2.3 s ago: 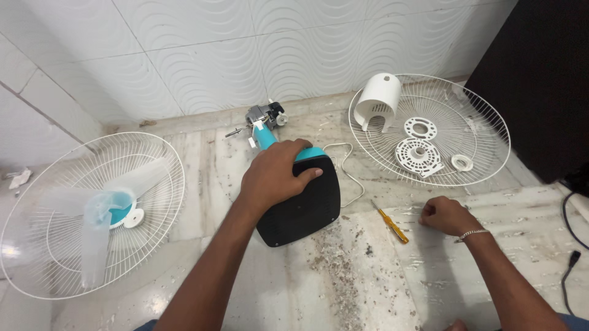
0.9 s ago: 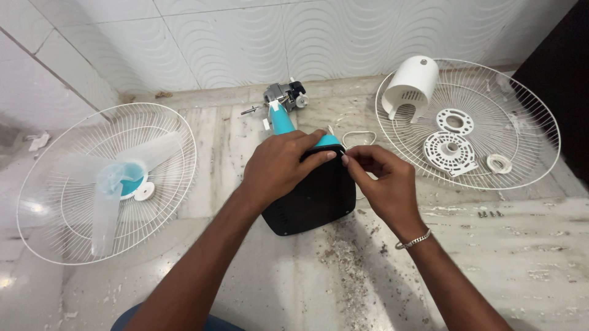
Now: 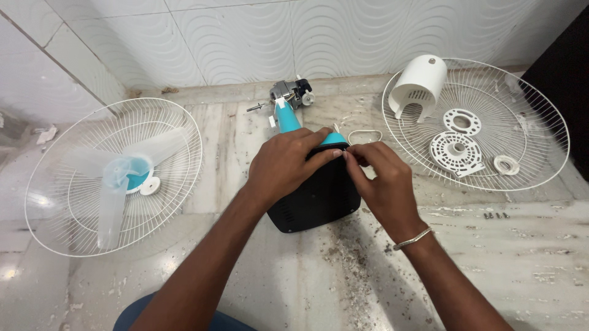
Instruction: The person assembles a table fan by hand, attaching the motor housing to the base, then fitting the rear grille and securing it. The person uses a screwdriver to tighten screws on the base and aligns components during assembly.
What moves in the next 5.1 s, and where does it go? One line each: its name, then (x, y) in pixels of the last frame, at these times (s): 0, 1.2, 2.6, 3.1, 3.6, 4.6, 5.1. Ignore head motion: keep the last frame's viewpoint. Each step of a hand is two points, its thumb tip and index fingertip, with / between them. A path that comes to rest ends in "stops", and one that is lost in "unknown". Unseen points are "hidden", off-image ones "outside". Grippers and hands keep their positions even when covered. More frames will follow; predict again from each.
yellow-handled screwdriver: hidden hidden (394, 154) (376, 168) (368, 171) (359, 170) (375, 165)
left hand: (337, 153)/(328, 130) (340, 167)/(329, 126) (337, 163)/(323, 132) (333, 158)/(313, 131) stops
right hand: (347, 159)/(350, 150) (353, 149)/(357, 160) (382, 160)/(396, 148) (370, 170)/(378, 163) (361, 170)/(368, 168) (371, 166)/(352, 169) (366, 164)/(366, 161)

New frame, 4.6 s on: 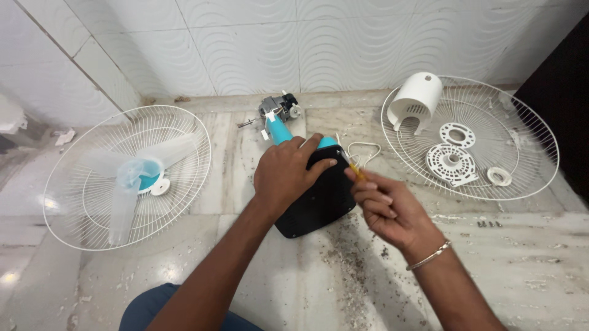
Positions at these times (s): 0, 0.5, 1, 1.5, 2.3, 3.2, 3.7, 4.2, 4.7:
yellow-handled screwdriver: (358, 174) (373, 169) (366, 172) (365, 173) (353, 170) (372, 168) (365, 172) (364, 171) (352, 167)
right hand: (370, 170)/(352, 172) (364, 167)/(365, 165) (358, 172)/(362, 166) (359, 174)/(361, 167) (357, 171)/(346, 183) (364, 172)/(368, 162) (357, 175)/(362, 163) (356, 174)/(360, 164) (352, 177)/(354, 165)

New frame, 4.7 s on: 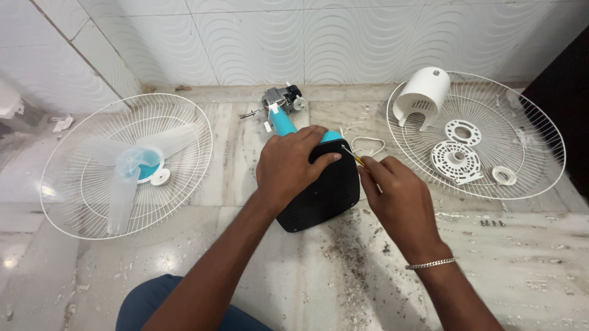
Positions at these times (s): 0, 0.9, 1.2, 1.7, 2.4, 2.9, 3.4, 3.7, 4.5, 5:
yellow-handled screwdriver: (361, 162) (376, 158) (386, 161) (372, 167) (370, 167) (361, 162) (357, 169) (380, 158) (367, 166) (357, 163)
right hand: (360, 173)/(362, 160) (381, 156)/(365, 167) (378, 160)/(381, 152) (365, 171)/(367, 158) (365, 173)/(365, 159) (362, 172)/(364, 161) (364, 166)/(352, 173) (385, 154)/(368, 163) (365, 171)/(366, 159) (355, 168)/(358, 168)

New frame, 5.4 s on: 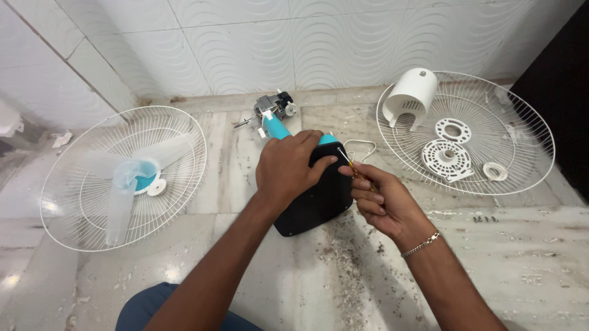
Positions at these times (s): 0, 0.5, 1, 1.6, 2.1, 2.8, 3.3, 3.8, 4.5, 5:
yellow-handled screwdriver: (353, 169) (373, 167) (362, 167) (348, 163) (348, 170) (365, 152) (384, 152) (372, 157) (358, 169) (353, 167)
right hand: (358, 162)/(343, 170) (367, 164)/(370, 159) (359, 168)/(361, 161) (349, 166)/(351, 166) (357, 164)/(343, 170) (362, 160)/(361, 148) (375, 155)/(380, 143) (366, 162)/(375, 151) (354, 171)/(361, 167) (350, 173)/(358, 168)

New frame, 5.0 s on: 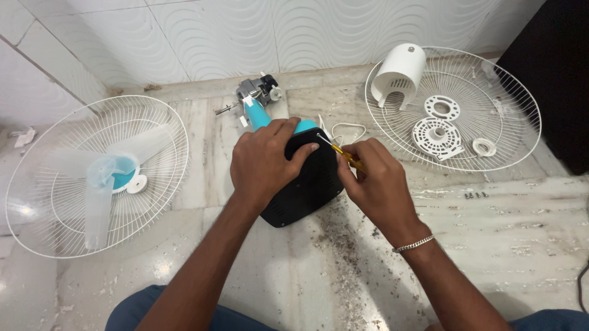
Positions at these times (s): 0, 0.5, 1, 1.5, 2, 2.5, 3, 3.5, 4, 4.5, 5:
yellow-handled screwdriver: (341, 153) (332, 154) (362, 128) (349, 152) (347, 152) (343, 152) (333, 152) (357, 133) (340, 156) (329, 149) (329, 154)
right hand: (338, 159)/(347, 153) (338, 154)/(324, 163) (370, 134)/(364, 130) (346, 155)/(345, 144) (344, 157)/(344, 144) (340, 157)/(342, 145) (340, 150)/(330, 166) (364, 136)/(356, 143) (337, 158)/(341, 150) (333, 162)/(336, 149) (339, 150)/(327, 163)

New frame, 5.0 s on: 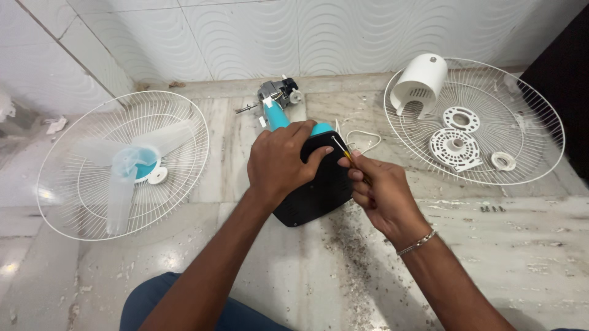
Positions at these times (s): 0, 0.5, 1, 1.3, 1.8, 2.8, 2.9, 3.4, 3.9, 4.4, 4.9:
teal fan body with black base: (312, 179) (312, 178) (313, 176) (308, 170) (303, 161) (312, 164) (312, 163) (306, 165) (314, 172) stops
yellow-handled screwdriver: (349, 156) (349, 156) (439, 124) (431, 184) (445, 225) (444, 263) stops
left hand: (329, 149)/(312, 125) (329, 149)/(313, 124) (329, 152)/(312, 124) (317, 158)/(304, 105) (274, 195)/(237, 159) (313, 120)/(309, 131) (310, 118)/(305, 134) (295, 125)/(290, 141) (306, 134)/(302, 152) (266, 167)/(273, 156) (254, 183)/(252, 172)
right hand: (358, 153)/(344, 165) (361, 151)/(346, 162) (443, 125)/(420, 129) (432, 181)/(423, 181) (441, 224)/(444, 217) (401, 208)/(408, 200) (400, 205)/(407, 198) (399, 204)/(404, 197) (395, 203)/(401, 197) (397, 202)/(402, 193) (338, 227)/(361, 177)

